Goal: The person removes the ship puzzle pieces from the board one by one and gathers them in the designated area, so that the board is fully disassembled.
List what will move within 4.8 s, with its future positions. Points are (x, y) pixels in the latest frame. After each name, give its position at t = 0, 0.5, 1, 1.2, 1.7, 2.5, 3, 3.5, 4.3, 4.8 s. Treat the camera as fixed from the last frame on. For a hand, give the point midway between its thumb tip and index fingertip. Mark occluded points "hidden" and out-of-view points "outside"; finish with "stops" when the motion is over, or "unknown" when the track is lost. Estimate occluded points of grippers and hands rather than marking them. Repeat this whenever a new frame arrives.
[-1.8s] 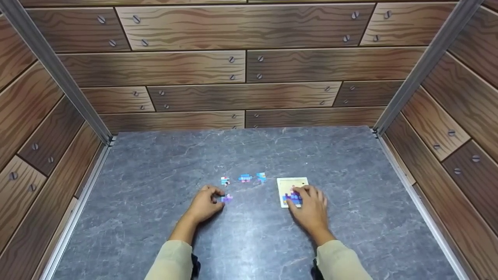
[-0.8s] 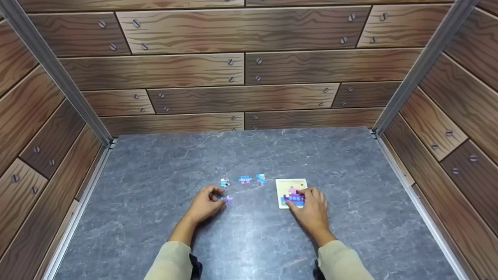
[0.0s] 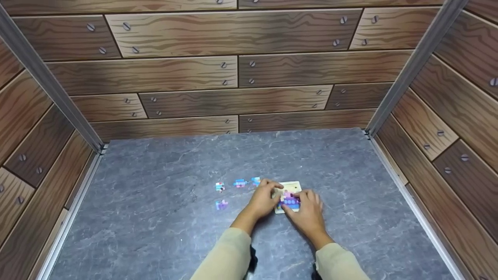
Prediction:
pink puzzle piece: (287, 195) (287, 195) (287, 196) (287, 196) (287, 195) (288, 193) (287, 194) (287, 194) (279, 189) (245, 197)
left hand: (287, 194) (290, 195) (291, 197) (291, 196) (291, 197) (292, 195) (292, 195) (290, 194) (283, 189) (252, 196)

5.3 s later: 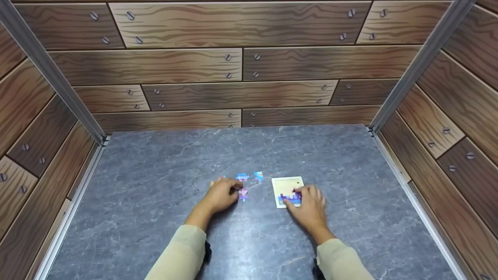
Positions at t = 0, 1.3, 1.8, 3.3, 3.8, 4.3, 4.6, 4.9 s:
pink and dark purple puzzle piece: (296, 191) (296, 191) (296, 192) (292, 187) (292, 187) (292, 188) (292, 186) (286, 177)
left hand: (248, 193) (273, 188) (296, 189) (295, 187) (297, 189) (298, 189) (297, 188) (291, 181)

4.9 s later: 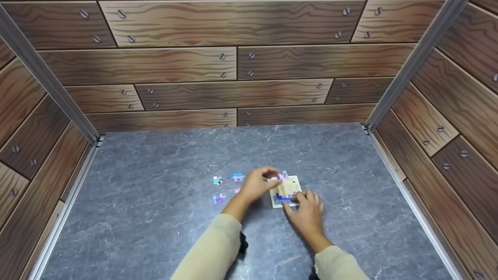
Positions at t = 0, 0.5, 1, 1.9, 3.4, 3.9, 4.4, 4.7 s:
pink and dark purple puzzle piece: (282, 176) (258, 186) (255, 191) stops
left hand: (287, 181) (265, 187) (263, 194) (260, 187) (283, 198) stops

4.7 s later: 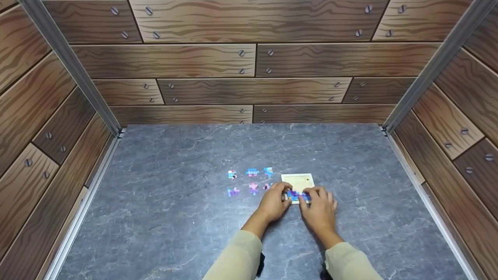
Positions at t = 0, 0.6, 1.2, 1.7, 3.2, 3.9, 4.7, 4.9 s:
light blue corner puzzle piece: (292, 196) (292, 196) (291, 195) (290, 195) (237, 210) (235, 212) hidden hidden
left hand: (297, 197) (297, 196) (297, 197) (295, 198) (244, 213) (244, 213) (261, 196) (280, 194)

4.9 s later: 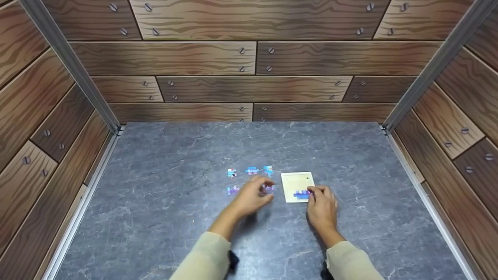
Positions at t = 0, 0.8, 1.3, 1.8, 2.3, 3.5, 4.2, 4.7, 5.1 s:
blue-violet edge puzzle piece: (301, 195) (301, 195) (301, 195) (300, 195) (301, 194) (298, 198) (254, 201) (255, 209) (255, 210)
left hand: (280, 193) (299, 195) (302, 197) (302, 197) (303, 197) (299, 201) (260, 203) (260, 211) (260, 211)

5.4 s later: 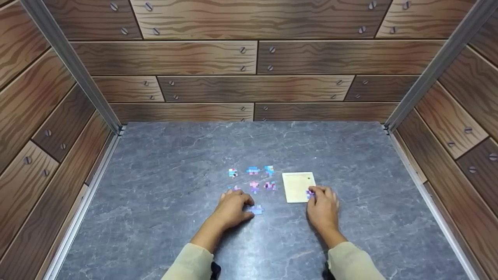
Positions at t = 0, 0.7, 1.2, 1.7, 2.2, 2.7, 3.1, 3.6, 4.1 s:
left hand: (261, 211) (285, 189) (305, 190) (308, 191) stops

